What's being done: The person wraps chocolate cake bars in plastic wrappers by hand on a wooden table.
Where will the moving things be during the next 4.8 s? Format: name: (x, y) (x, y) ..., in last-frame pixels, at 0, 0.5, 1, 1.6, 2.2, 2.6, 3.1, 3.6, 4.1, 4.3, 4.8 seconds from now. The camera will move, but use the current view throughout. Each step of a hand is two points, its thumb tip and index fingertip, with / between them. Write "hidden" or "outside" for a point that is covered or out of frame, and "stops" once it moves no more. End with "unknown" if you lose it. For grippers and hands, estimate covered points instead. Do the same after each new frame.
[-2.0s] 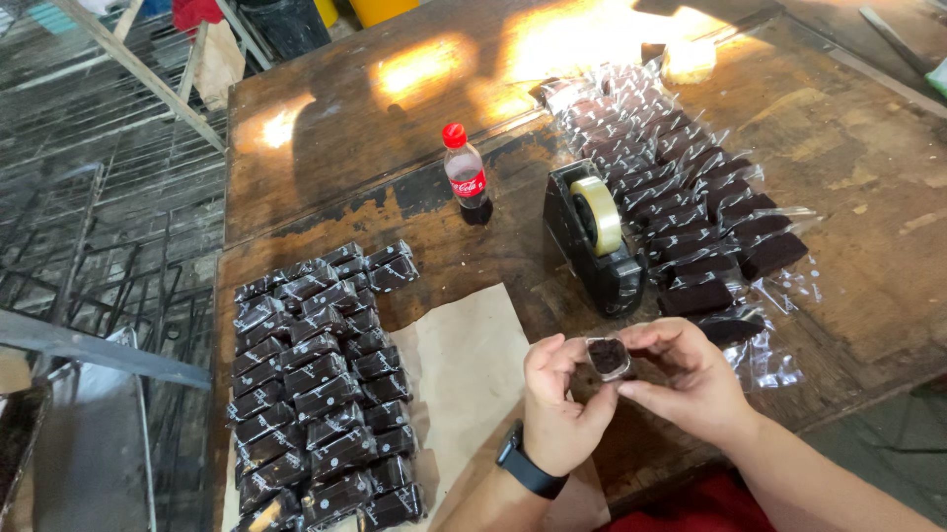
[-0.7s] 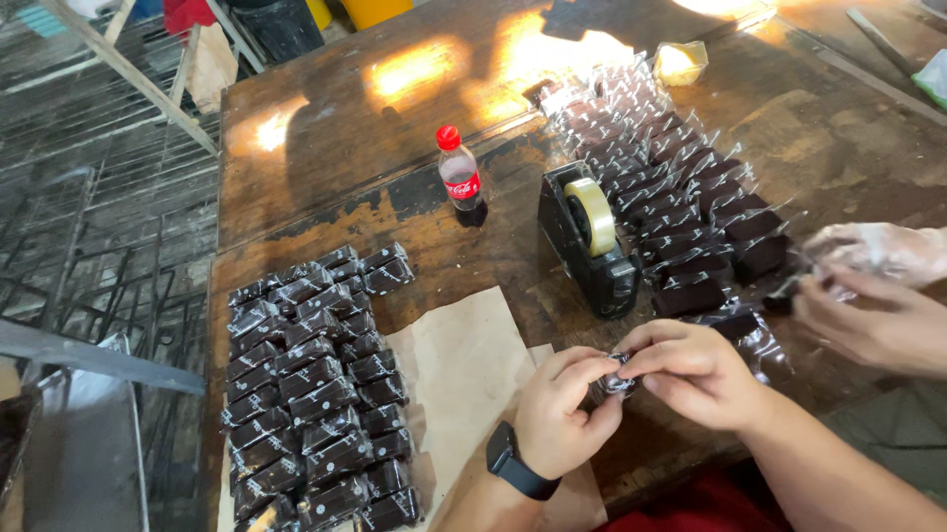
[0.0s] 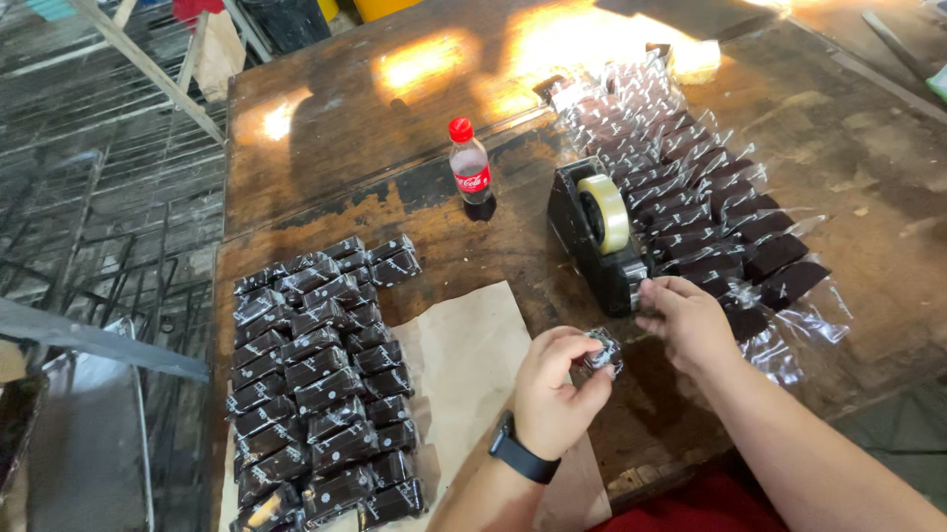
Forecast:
chocolate cake bar in clear printed wrapper: (599, 355) (617, 363) (624, 366) (649, 384) (646, 371) (525, 326) (415, 285) stops
chocolate cake bar with clear printed wrapper: (743, 324) (743, 324) (743, 324) (743, 324) (743, 324) (743, 324) (712, 357) (671, 400) (687, 399) stops
left hand: (607, 369)/(596, 345) (620, 379)/(606, 349) (622, 384)/(614, 353) (641, 400)/(623, 366) (637, 380)/(637, 337) (418, 285)/(421, 276) (632, 401)/(630, 384) (665, 506)/(661, 467) (652, 477)/(654, 461) (644, 475)/(641, 462) (651, 457)/(639, 432)
right hand: (650, 281)/(646, 287) (636, 350)/(629, 352) (623, 373)/(626, 353) (640, 349)/(635, 333) (647, 379)/(640, 340) (779, 387)/(768, 359) (683, 460)/(677, 414) (663, 428)/(664, 373) (672, 425)/(679, 360) (692, 480)/(696, 421) (696, 436)/(698, 425)

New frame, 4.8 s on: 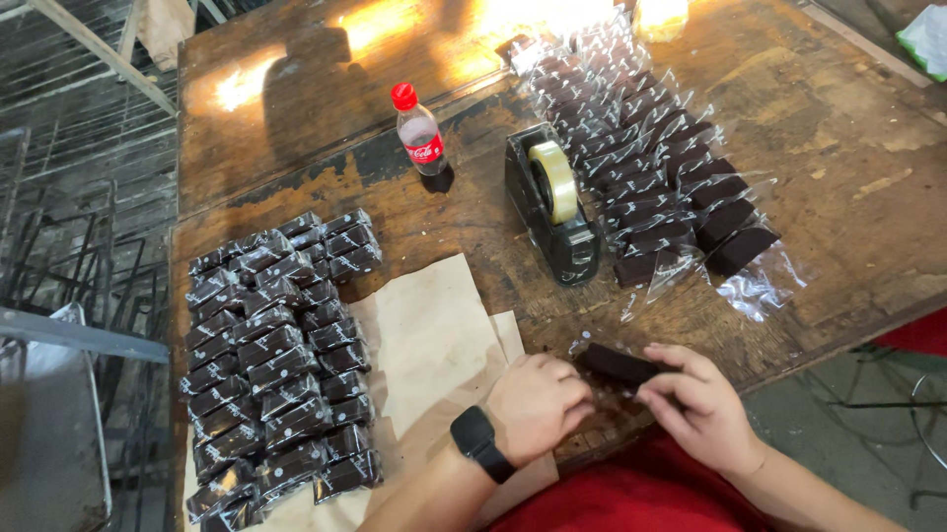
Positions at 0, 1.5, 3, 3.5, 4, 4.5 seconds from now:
chocolate cake bar with clear printed wrapper: (617, 365) (636, 375) (628, 386) stops
left hand: (594, 423)/(585, 399) (607, 399)/(631, 364) (612, 398)/(621, 375) (612, 406)/(624, 375) stops
right hand: (643, 401)/(646, 390) (662, 360)/(644, 342) (656, 397)/(640, 377) (637, 375)/(637, 366) (643, 365)/(644, 362) (646, 399)/(638, 381)

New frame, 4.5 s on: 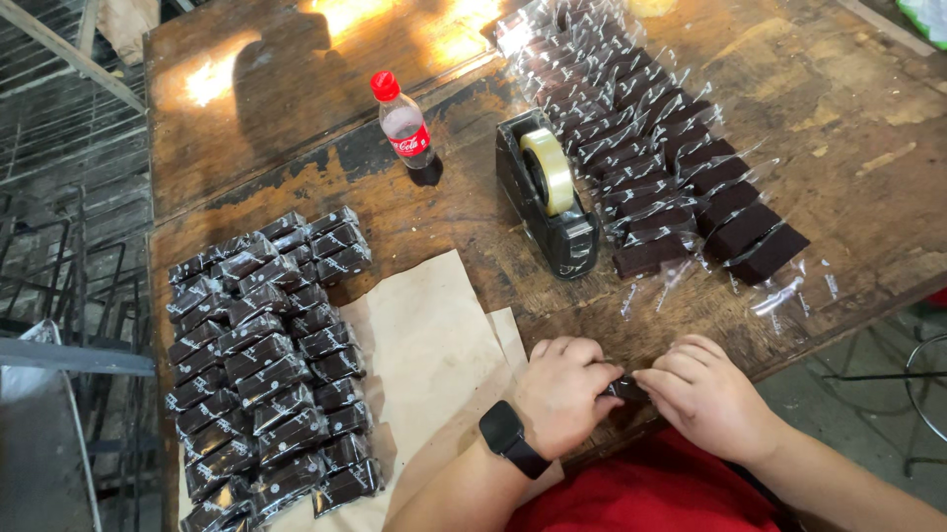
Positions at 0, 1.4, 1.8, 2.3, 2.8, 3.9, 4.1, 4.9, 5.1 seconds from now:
chocolate cake bar with clear printed wrapper: (627, 389) (585, 334) (590, 341) (588, 341) (584, 343) (538, 323) (532, 321) (554, 328) (555, 329)
left hand: (618, 407)/(620, 373) (594, 364)/(553, 292) (597, 369)/(574, 324) (593, 372)/(592, 342) (584, 368)/(588, 347) (547, 338)/(534, 307) (546, 337)/(526, 302) (564, 347)/(551, 308) (561, 344)/(549, 307)
right hand: (649, 393)/(640, 375) (611, 330)/(601, 296) (606, 321)/(609, 307) (604, 361)/(605, 343) (607, 340)/(602, 321) (611, 236)/(607, 235) (610, 247)/(605, 251) (575, 310)/(569, 306) (565, 331)/(564, 312)

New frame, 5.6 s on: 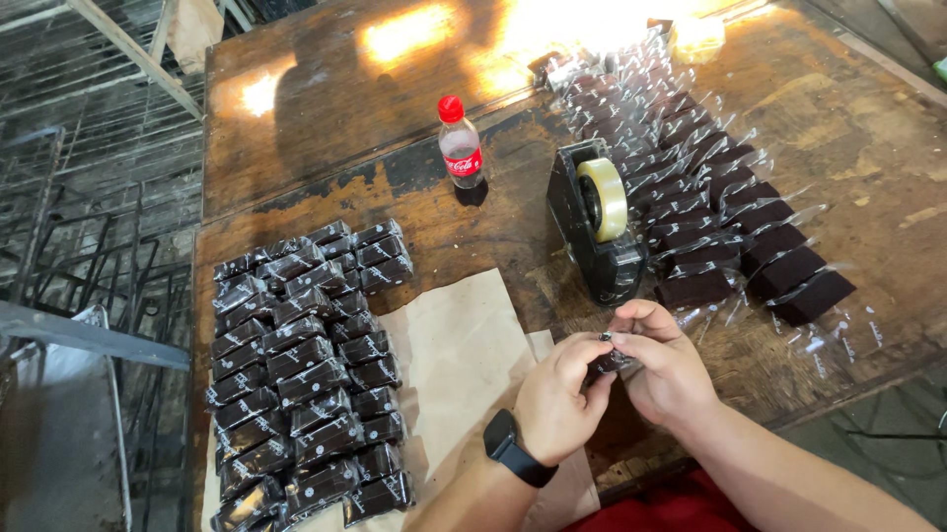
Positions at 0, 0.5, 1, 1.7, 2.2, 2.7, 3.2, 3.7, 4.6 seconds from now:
chocolate cake bar with clear printed wrapper: (610, 359) (613, 361) (619, 368) (619, 374) (620, 380) (623, 380) (628, 384) (631, 385) (609, 356)
left hand: (610, 376)/(608, 342) (619, 382)/(603, 328) (622, 388)/(616, 338) (626, 392)/(615, 344) (622, 399)/(623, 360) (620, 399)/(624, 363) (623, 400)/(635, 373) (626, 402)/(618, 376) (605, 375)/(562, 312)
right hand: (626, 339)/(627, 315) (645, 337)/(624, 334) (639, 352)/(638, 345) (637, 360)/(634, 353) (639, 369)/(646, 355) (658, 369)/(643, 348) (644, 373)/(654, 372) (672, 370)/(665, 359) (612, 387)/(615, 340)

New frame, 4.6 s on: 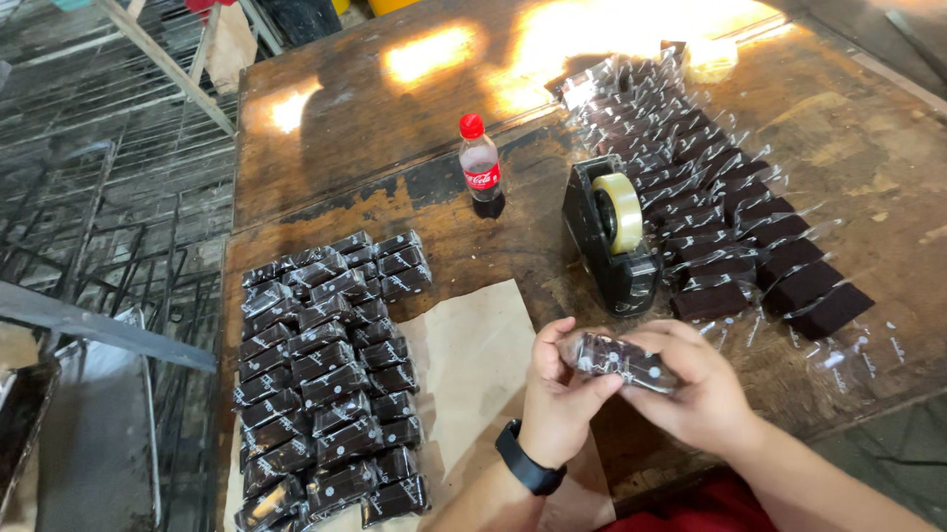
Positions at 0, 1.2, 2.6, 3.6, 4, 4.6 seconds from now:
chocolate cake bar with clear printed wrapper: (621, 362) (628, 381) (637, 382) (635, 382) (628, 377) (619, 368)
left hand: (617, 381)/(575, 319) (636, 406)/(629, 373) (635, 405)/(635, 373) (640, 404)/(632, 373) (632, 398)/(628, 371) (623, 386)/(606, 362)
right hand: (624, 393)/(627, 346) (637, 404)/(636, 370) (641, 402)/(639, 369) (662, 382)/(644, 374) (671, 281)/(669, 261) (655, 386)/(643, 354)

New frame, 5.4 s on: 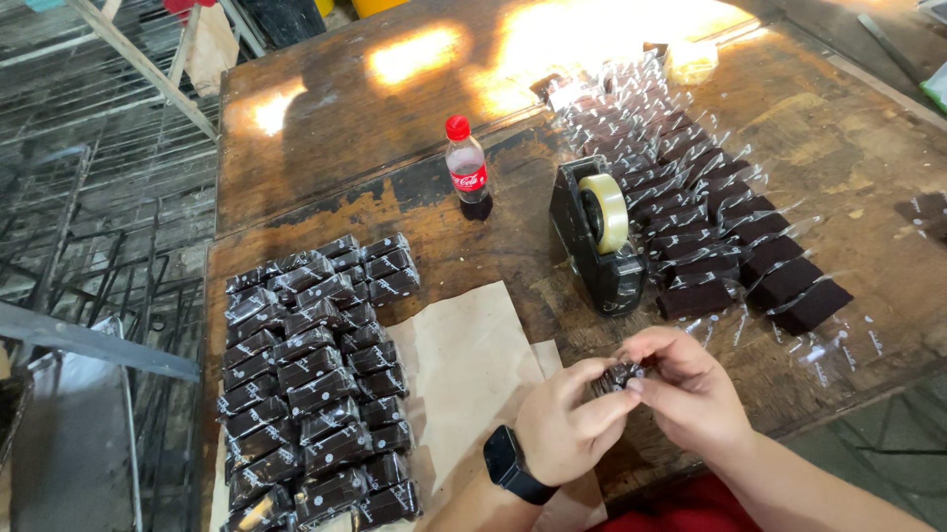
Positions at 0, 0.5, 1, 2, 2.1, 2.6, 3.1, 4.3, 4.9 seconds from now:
chocolate cake bar with clear printed wrapper: (617, 378) (617, 393) (612, 375) (606, 371) (606, 373) (607, 376) (622, 387) (621, 377) (556, 339)
left hand: (621, 407)/(634, 393) (624, 405)/(620, 376) (618, 396)/(615, 373) (613, 382)/(599, 354) (614, 384)/(598, 355) (615, 391)/(614, 363) (626, 403)/(620, 374) (624, 398)/(613, 353) (554, 361)/(548, 317)
right hand: (640, 382)/(643, 355) (652, 390)/(633, 380) (634, 242)/(628, 247) (620, 351)/(619, 352) (617, 357)/(613, 356) (627, 367)/(623, 344) (628, 355)/(632, 343) (626, 390)/(626, 353) (695, 381)/(698, 341)

